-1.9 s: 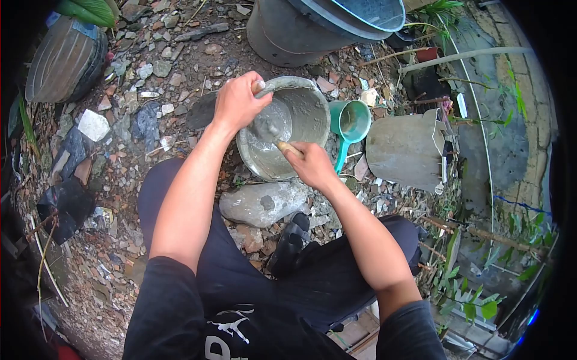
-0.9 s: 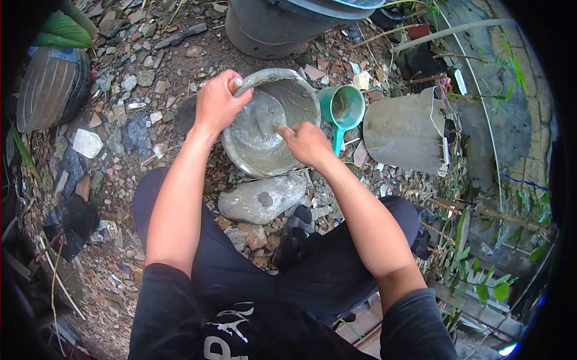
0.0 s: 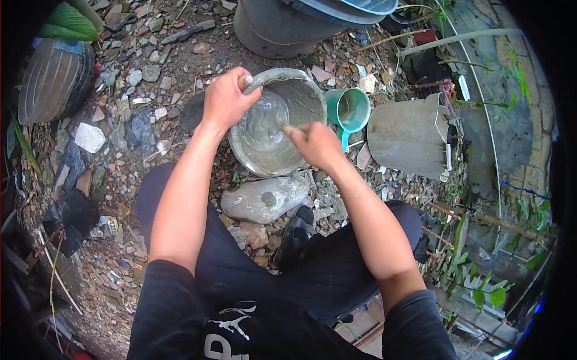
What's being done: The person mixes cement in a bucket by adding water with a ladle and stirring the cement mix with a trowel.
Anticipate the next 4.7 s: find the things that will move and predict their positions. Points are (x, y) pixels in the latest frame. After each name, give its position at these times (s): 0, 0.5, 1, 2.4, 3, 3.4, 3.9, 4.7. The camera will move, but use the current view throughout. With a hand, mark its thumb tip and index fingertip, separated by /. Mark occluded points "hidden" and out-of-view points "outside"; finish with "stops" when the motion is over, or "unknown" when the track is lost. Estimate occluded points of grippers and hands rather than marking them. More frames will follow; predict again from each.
wooden-handled trowel: (286, 129) (284, 142) (293, 131) (284, 127) (288, 140) (284, 144) (300, 121) (273, 147)
right hand: (291, 134)/(302, 139) (288, 139)/(301, 147) (294, 139)/(307, 143) (292, 133)/(298, 130) (308, 148)/(303, 144) (310, 148)/(288, 142) (313, 137)/(305, 127) (278, 153)/(278, 149)

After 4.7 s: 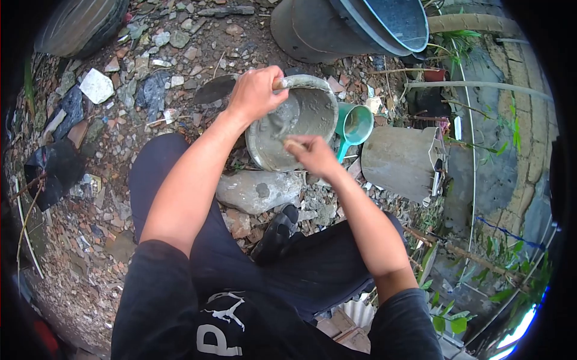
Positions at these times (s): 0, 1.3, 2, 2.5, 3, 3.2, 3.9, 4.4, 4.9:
wooden-handled trowel: (285, 140) (282, 142) (278, 151) (302, 126) (284, 139) (283, 136) (280, 141) (310, 125) (291, 140)
right hand: (289, 147)/(288, 143) (284, 151)/(285, 146) (283, 160)/(287, 154) (303, 134)/(305, 130) (288, 148)/(291, 144) (288, 140)/(290, 137) (286, 151)/(287, 144) (308, 135)/(314, 132) (297, 140)/(300, 144)

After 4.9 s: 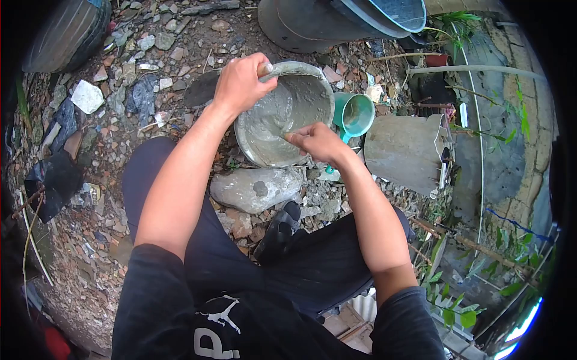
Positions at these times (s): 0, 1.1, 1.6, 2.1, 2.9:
grey cement mixing bucket: (285, 114) (284, 111) (284, 99) (355, 117) (355, 117)
wooden-handled trowel: (284, 135) (297, 135) (304, 121) (310, 118) (322, 114)
orange-handled trowel: (208, 86) (206, 84) (234, 39) (336, 63) (314, 124)
left hand: (275, 78)/(265, 67) (278, 76)/(264, 63) (260, 36)/(239, 49) (373, 85)/(357, 69) (265, 81)/(249, 65)
right hand: (289, 136)/(294, 139) (301, 138)/(308, 143) (315, 128)/(322, 113) (346, 76)/(326, 94) (321, 134)/(335, 147)

